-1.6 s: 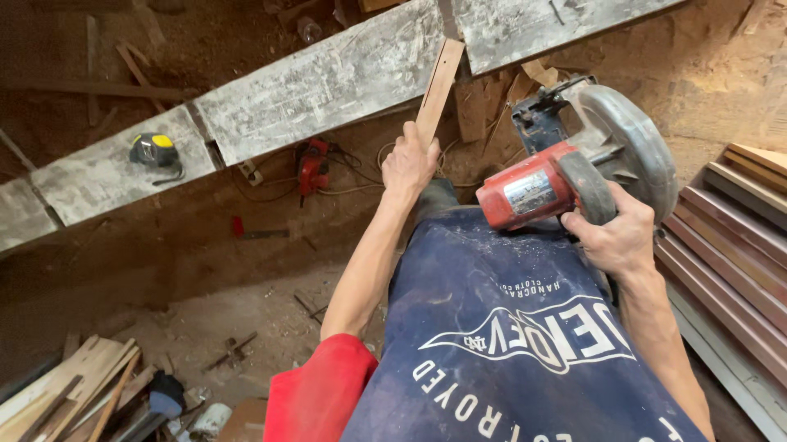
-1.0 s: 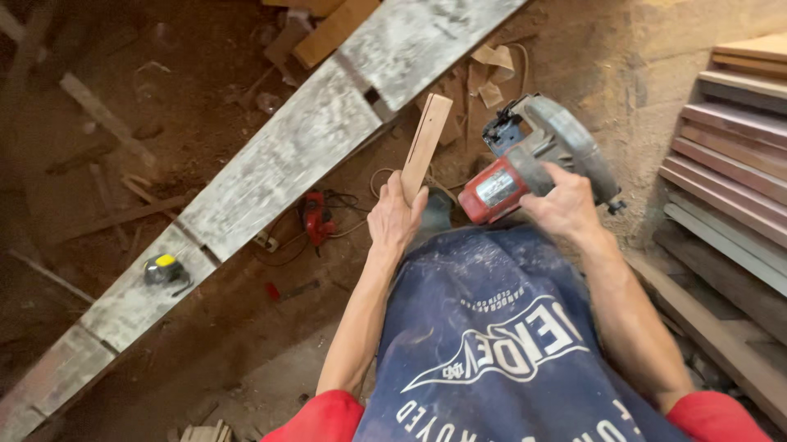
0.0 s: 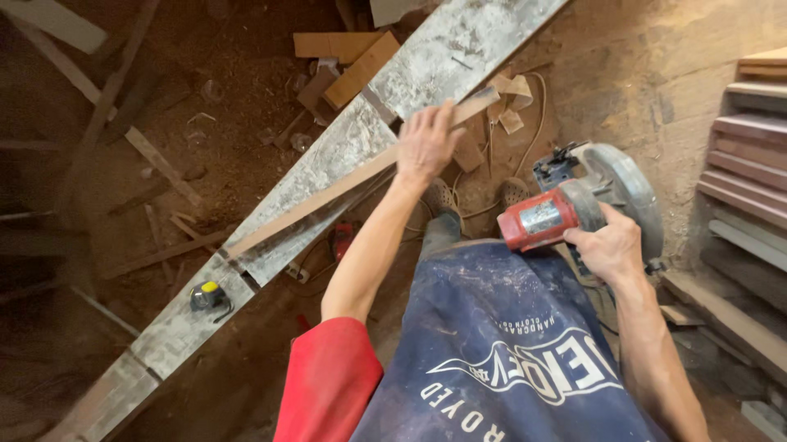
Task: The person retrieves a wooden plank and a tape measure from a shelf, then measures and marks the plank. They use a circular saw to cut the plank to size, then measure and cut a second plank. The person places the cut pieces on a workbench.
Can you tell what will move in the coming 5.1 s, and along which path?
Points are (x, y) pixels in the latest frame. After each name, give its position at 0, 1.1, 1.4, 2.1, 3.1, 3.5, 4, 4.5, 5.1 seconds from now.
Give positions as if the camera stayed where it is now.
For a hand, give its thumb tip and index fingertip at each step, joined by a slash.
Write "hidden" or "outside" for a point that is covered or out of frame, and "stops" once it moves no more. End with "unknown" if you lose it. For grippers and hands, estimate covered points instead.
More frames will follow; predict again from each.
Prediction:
red and grey circular saw: (584, 204) (577, 169) (589, 171) (588, 177) (560, 179) (576, 151) (558, 143) (556, 151) (556, 151)
narrow wooden plank: (369, 172) (419, 135) (414, 131) (400, 146) (422, 153) (514, 149) (486, 156) (485, 137) (508, 239)
left hand: (462, 130)/(447, 101) (503, 90)/(497, 81) (500, 86)/(493, 78) (468, 93)/(466, 93) (431, 162)/(410, 145) (509, 174)/(494, 180) (493, 161)/(482, 164) (503, 147)/(503, 149) (422, 161)/(401, 142)
right hand: (570, 230)/(584, 205) (548, 186)/(556, 167) (573, 183)/(581, 169) (575, 190)/(586, 170) (547, 201)/(555, 182) (555, 166)/(557, 148) (541, 159)/(538, 149) (540, 141)/(546, 121) (492, 245)/(506, 216)

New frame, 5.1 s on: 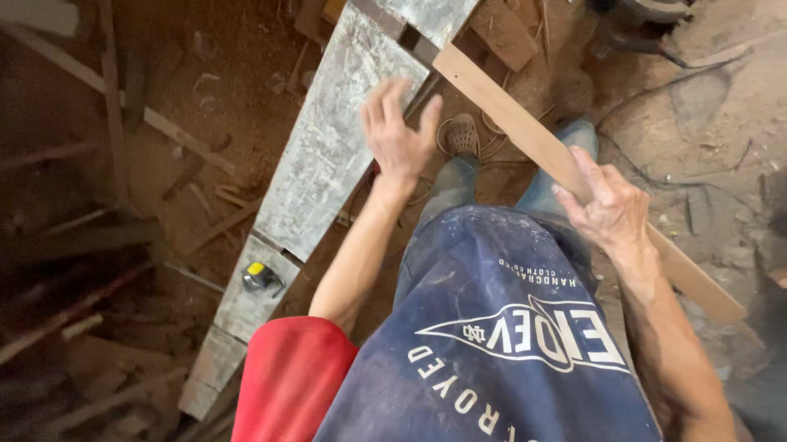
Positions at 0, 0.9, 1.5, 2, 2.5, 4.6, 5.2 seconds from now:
narrow wooden plank: (580, 182) (563, 206) (572, 186) (562, 170) (555, 159) (381, 191) (313, 275)
left hand: (445, 99)/(410, 78) (436, 85)/(410, 47) (444, 89)/(420, 56) (447, 92)/(407, 52) (443, 95)/(405, 48) (394, 219)/(369, 202) (389, 310)/(388, 299)
right hand: (558, 192)/(575, 150) (535, 206)/(555, 166) (567, 201)/(573, 157) (570, 200)/(574, 153) (561, 193)/(569, 149) unknown

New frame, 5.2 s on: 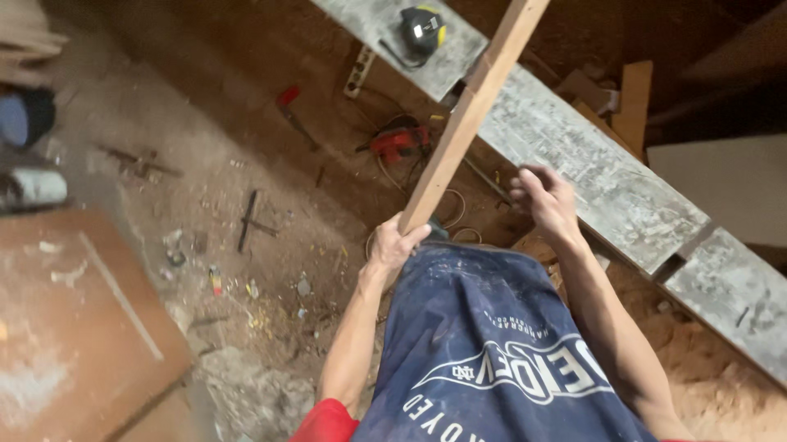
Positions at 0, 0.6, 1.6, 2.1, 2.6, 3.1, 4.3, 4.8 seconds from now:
narrow wooden plank: (457, 135) (456, 119) (330, 69) (414, 3) (398, 62) (343, 162) (359, 185) (348, 174)
black and yellow tape measure: (421, 29) (421, 29) (440, 47) (611, 202) (619, 189) (616, 200) stops
left hand: (429, 226)/(422, 215) (444, 134)/(442, 105) (308, 36)/(307, 46) (437, 20)/(400, 14) (392, 34)/(378, 45) (339, 138)/(338, 163) (356, 181)/(361, 222) (355, 175)/(356, 222)
right hand: (527, 171)/(522, 164) (535, 166)/(559, 135) (440, 57)/(442, 30) (595, 206)/(621, 175) (596, 191)/(627, 162) (445, 112)/(449, 121) stops

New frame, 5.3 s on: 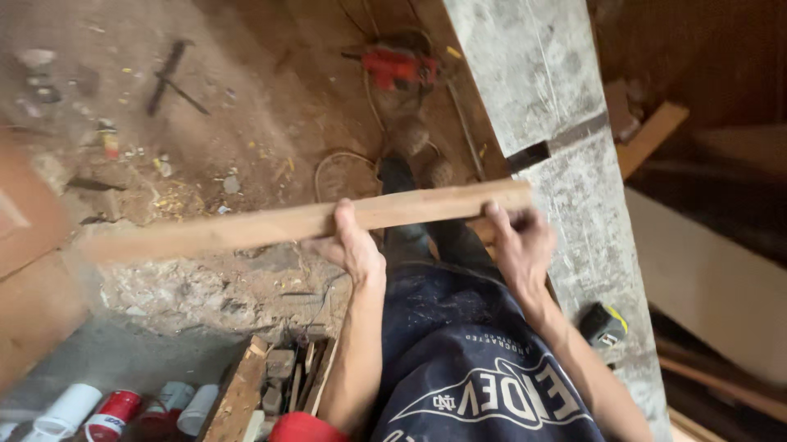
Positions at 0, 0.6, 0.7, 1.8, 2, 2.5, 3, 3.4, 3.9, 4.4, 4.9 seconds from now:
narrow wooden plank: (314, 221) outside outside outside stops
black and yellow tape measure: (603, 325) (603, 325) (603, 325) (603, 325) (603, 325) (603, 325) (597, 306) (504, 289) (550, 342) (564, 312) (566, 310)
left hand: (344, 198)/(309, 220) (545, 78)/(507, 36) (490, 120)/(467, 91) (268, 125)/(267, 117) (291, 95)/(291, 80) (469, 227)/(472, 211) (476, 228)/(477, 212) (538, 280)/(541, 278) (554, 366)/(558, 336) (578, 340)/(574, 309) (580, 331)/(574, 304)
right hand: (489, 204)/(503, 214) (563, 116)/(581, 104) (559, 89)/(574, 84) (379, 168)/(394, 167) (386, 196)/(395, 197) (546, 317)/(549, 314) (587, 303)/(614, 307) (523, 307)/(526, 288) (556, 365)/(554, 358) (572, 359)/(569, 354) (575, 360)/(571, 357)

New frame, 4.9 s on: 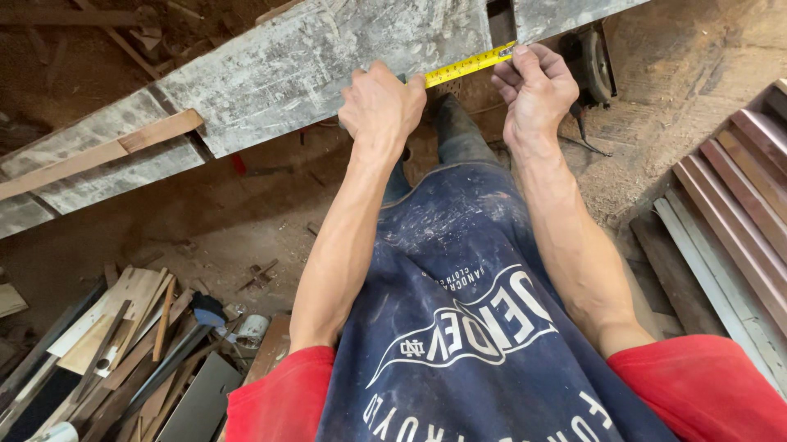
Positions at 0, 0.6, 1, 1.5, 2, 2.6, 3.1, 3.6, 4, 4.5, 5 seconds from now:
narrow wooden plank: (92, 157) (92, 157) (92, 157) (92, 157) (92, 157) (92, 157) (92, 157) (113, 156) (110, 162) (220, 126) (220, 126)
black and yellow tape measure: (396, 86) (400, 88) (273, 176) (160, 186) (170, 176) (169, 180) (225, 178) (274, 132) (324, 85) stops
left hand: (415, 77)/(382, 78) (417, 80)/(388, 88) (287, 167)/(275, 167) (171, 182)/(161, 181) (173, 176)/(164, 175) (176, 180)/(170, 180) (183, 170)/(214, 159) (162, 144)/(141, 122) (187, 135)/(165, 117) (437, 154)/(435, 145) (510, 137)/(501, 128)
right hand: (525, 48)/(527, 48) (526, 47)/(530, 45) (354, 123)/(352, 121) (227, 157)/(231, 151) (239, 149)/(241, 146) (231, 160)/(236, 155) (227, 172)/(237, 146) unknown

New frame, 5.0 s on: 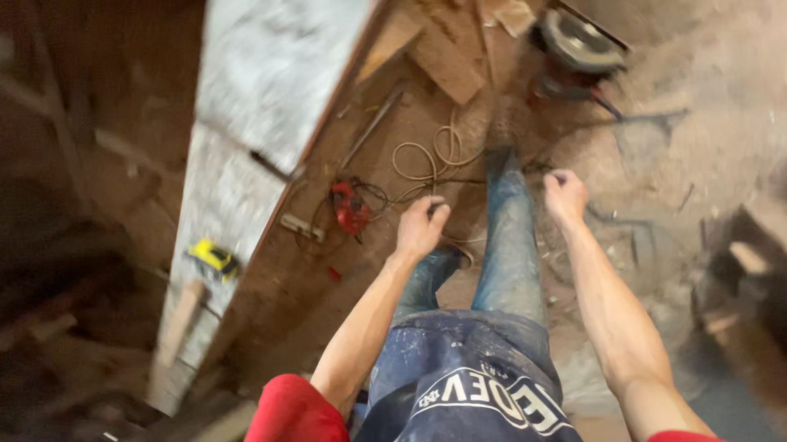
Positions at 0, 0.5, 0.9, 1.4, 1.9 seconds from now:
left hand: (445, 212)/(440, 203) (412, 333)/(415, 328) (446, 391)/(452, 386) (439, 395)/(448, 384) (440, 406)/(439, 399)
right hand: (551, 179)/(554, 177) (471, 226)/(476, 219) (379, 317)/(382, 305) (346, 347)/(352, 339) (346, 381)/(342, 370)

